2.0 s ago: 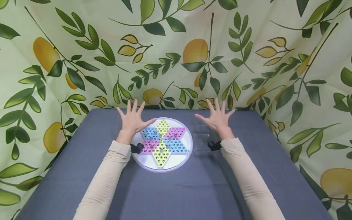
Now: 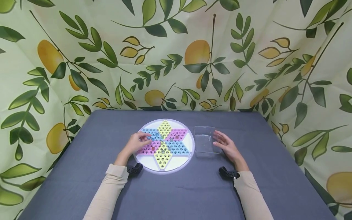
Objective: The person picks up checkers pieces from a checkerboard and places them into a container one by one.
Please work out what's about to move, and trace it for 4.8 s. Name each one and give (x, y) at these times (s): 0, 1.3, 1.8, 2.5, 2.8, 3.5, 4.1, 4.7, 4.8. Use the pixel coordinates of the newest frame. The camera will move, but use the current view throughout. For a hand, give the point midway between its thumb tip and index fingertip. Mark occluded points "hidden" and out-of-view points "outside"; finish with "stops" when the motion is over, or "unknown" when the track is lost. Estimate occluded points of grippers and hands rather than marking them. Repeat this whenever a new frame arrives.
blue glass marble: (151, 136) (153, 136) (160, 134) (170, 134) (178, 136) (189, 143) (195, 145) (195, 147) (207, 157)
left hand: (152, 140) (154, 138) (160, 136) (172, 136) (180, 138) (193, 143) (200, 146) stops

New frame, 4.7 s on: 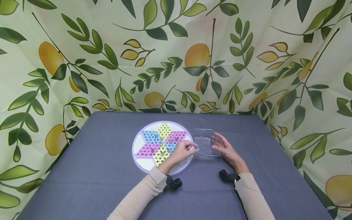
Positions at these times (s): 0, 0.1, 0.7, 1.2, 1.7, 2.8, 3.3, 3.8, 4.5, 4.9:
blue glass marble: (197, 148) (209, 158) stops
blue glass marble: (157, 137) (157, 137) (157, 137) hidden hidden (156, 136) (157, 137) (157, 137) (160, 134) (167, 135)
left hand: (200, 150) (199, 149) (189, 144) (176, 139) (165, 136) (158, 137) (158, 138) (157, 138) (161, 135) (168, 136)

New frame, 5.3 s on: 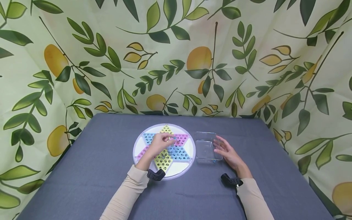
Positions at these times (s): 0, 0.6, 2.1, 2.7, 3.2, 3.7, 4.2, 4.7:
blue glass marble: (174, 139) (184, 142) (197, 151) (212, 156) stops
left hand: (177, 140) (186, 144) (202, 153) (201, 153) (196, 151) (186, 150) (178, 149) (169, 147)

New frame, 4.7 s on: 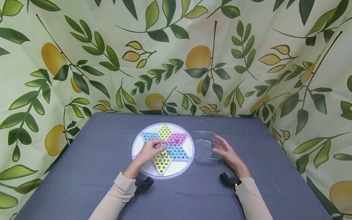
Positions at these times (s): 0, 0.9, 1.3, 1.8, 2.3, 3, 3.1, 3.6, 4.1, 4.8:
red glass marble: (152, 152) (152, 152) (152, 152) (153, 152) (153, 151) (157, 143) (158, 143) (165, 141) (172, 141) (180, 140)
left hand: (168, 147) (155, 151) (154, 154) (154, 155) (154, 154) (159, 145) (160, 145) (167, 143) (173, 143) (181, 142)

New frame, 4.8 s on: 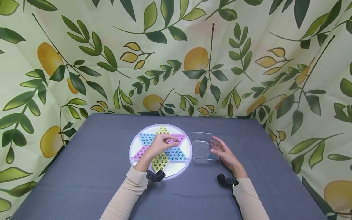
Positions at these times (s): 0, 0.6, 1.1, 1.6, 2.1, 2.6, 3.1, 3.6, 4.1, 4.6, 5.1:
red glass marble: (178, 141) (185, 141) (190, 142) (195, 146) (196, 149) (211, 160) stops
left hand: (179, 143) (187, 143) (192, 146) (197, 150) (199, 152) (197, 151) (185, 145) (173, 140) (165, 142) (162, 147) (160, 150)

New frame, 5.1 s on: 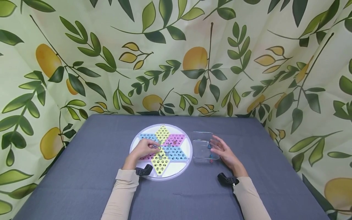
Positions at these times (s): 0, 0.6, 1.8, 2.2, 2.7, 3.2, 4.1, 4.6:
yellow glass marble: (159, 148) (160, 147) (173, 142) (183, 141) (191, 144) (198, 147) (195, 155) (195, 155)
left hand: (160, 150) (161, 150) (174, 143) (184, 142) (193, 146) (200, 148) (197, 148) (183, 142)

